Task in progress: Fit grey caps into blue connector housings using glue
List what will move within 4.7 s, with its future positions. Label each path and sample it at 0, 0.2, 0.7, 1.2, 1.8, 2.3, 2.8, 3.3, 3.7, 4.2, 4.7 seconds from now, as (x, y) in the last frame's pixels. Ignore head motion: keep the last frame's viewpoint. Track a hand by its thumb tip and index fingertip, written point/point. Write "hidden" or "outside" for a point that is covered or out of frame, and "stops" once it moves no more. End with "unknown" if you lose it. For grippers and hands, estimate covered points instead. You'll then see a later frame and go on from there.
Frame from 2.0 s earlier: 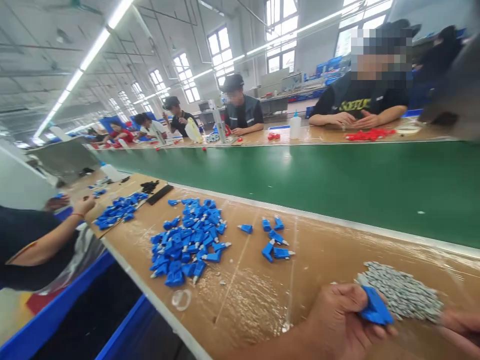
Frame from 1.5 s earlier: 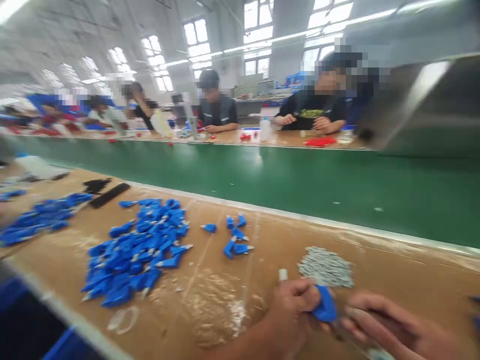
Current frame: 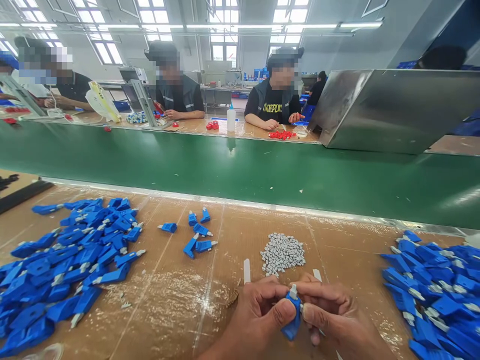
blue connector housing: (292, 313) (292, 315) (236, 263) (197, 227) stops
blue connector housing: hidden hidden hidden (425, 226) (358, 351) (288, 300) (290, 294) (299, 309) (298, 308) (298, 310) (273, 272)
thin wooden glue stick: hidden hidden hidden hidden hidden hidden hidden (315, 297) (310, 296) (311, 302) outside
left hand: (295, 303)/(307, 331) (300, 304)/(306, 333) (240, 249)/(243, 233) (264, 274)/(279, 266) (336, 339)/(322, 313) (287, 280)/(279, 280) (289, 279)/(293, 280) (299, 291)/(306, 307) (299, 291)/(306, 309) (301, 294)/(306, 311) (273, 260)/(276, 261)
right hand: (307, 309)/(293, 288) (298, 308)/(281, 292) unknown

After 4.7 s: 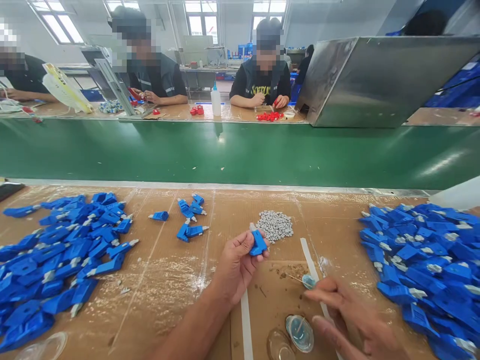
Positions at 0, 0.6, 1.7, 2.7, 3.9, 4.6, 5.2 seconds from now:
blue connector housing: (257, 242) (247, 238) (270, 263) (269, 265) (158, 219) stops
blue connector housing: hidden hidden hidden hidden hidden (348, 236) (260, 269)
left hand: (258, 233)/(263, 235) (245, 228)/(248, 229) (264, 249)/(274, 258) (266, 250)/(273, 261) (233, 242)/(235, 228) (293, 252)/(298, 247) (268, 252)/(279, 263)

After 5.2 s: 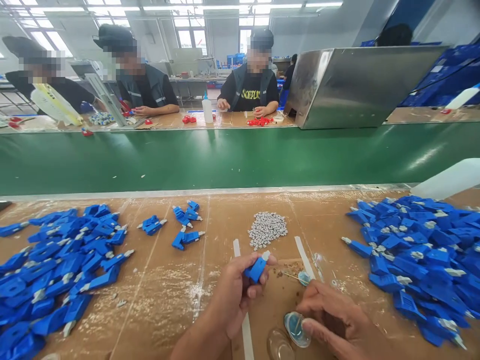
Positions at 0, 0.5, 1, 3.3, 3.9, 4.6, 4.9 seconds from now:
blue connector housing: (257, 269) (260, 264) (271, 277) (222, 239) (250, 257) (263, 262) (262, 262)
thin wooden glue stick: (297, 323) (310, 325) (287, 268) hidden hidden hidden hidden
left hand: (262, 252)/(274, 262) (265, 254)/(267, 259) (273, 263)/(281, 274) (219, 233)/(222, 231) (246, 245)/(256, 251) (263, 257)/(275, 263) (264, 257)/(275, 263)
right hand: (303, 317)/(301, 324) (306, 329)/(306, 341) (298, 261)/(293, 270) (268, 255)/(255, 267) (278, 253)/(278, 263) (273, 254)/(272, 264) (275, 255)/(275, 268)

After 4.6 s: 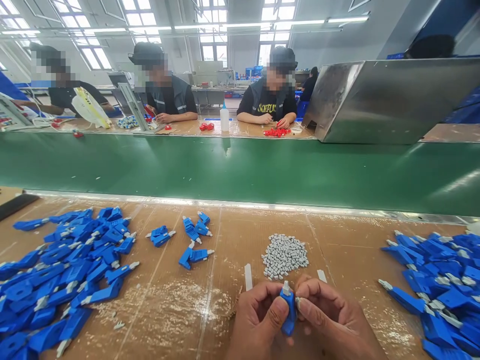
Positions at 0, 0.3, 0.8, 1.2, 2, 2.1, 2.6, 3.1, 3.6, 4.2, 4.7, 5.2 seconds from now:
blue connector housing: (288, 310) (288, 310) (286, 311) (295, 323) (207, 239) stops
blue connector housing: (403, 298) (403, 298) (403, 298) (403, 298) (401, 293) (396, 291) (337, 343) (297, 306) (292, 300) (297, 305) (296, 306) (304, 307)
thin wooden glue stick: hidden hidden hidden hidden hidden hidden hidden outside outside (314, 296) (311, 299) outside
small grey cap: (298, 301) (298, 301) (292, 304) (304, 315) hidden hidden hidden hidden hidden hidden hidden hidden
left hand: (287, 300)/(298, 306) (288, 301)/(298, 307) (286, 300)/(294, 305) (292, 313)/(301, 316) (236, 259)/(236, 242) (267, 281)/(273, 267) (324, 308)/(333, 345) (297, 289)/(298, 291) (294, 286)/(290, 289) (299, 289)/(301, 303) (299, 290)/(300, 305) (300, 289)/(303, 299)
right hand: (300, 299)/(295, 308) (301, 299)/(299, 314) (296, 302)/(294, 315) (308, 314)/(299, 302) (386, 288)/(398, 295) (380, 286)/(394, 296) (344, 327)/(323, 335) outside outside (331, 296)/(320, 300) (322, 298)/(311, 305) outside

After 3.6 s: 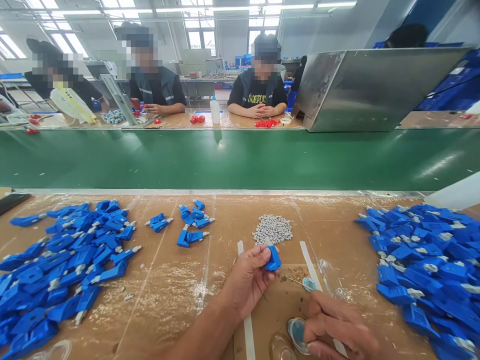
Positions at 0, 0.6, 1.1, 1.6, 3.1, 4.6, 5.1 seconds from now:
blue connector housing: (272, 258) (277, 259) (274, 259) (283, 260) (267, 255) (271, 275) (270, 281)
thin wooden glue stick: (307, 326) (291, 253) (288, 256) (309, 324) hidden hidden hidden
left hand: (275, 249)/(274, 255) (280, 252)/(283, 265) (280, 252)/(282, 266) (281, 252)/(285, 261) (269, 247)/(276, 257) (280, 264)/(282, 281) (281, 271)/(283, 283)
right hand: (306, 331)/(311, 351) (303, 252)/(296, 258) (297, 256)/(290, 263) (316, 323)/(304, 322) (286, 240)/(289, 253) unknown

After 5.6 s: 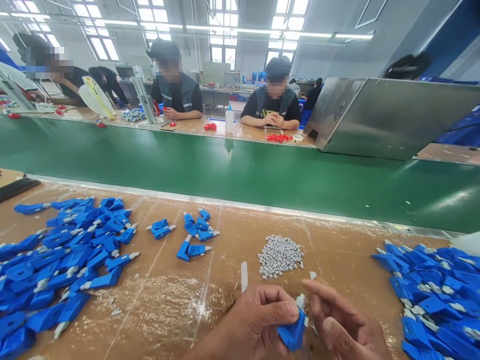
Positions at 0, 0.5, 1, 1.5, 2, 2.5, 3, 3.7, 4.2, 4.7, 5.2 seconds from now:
blue connector housing: (293, 328) (294, 331) (208, 282) (144, 245) stops
blue connector housing: hidden hidden (390, 254) (376, 253) (319, 315) (280, 296) (287, 309) (289, 310) (290, 313) (286, 305) (283, 306)
thin wooden glue stick: hidden hidden hidden hidden outside outside (329, 348) (299, 296) (300, 300) outside hidden
right hand: (327, 321)/(306, 290) (311, 327)/(289, 314) (377, 253)/(377, 245) (357, 247)/(369, 252) (341, 357)/(337, 338) outside (340, 330)/(331, 348) (310, 294)/(300, 298) (310, 300)/(300, 310) outside/(323, 355) (306, 266)/(302, 269)

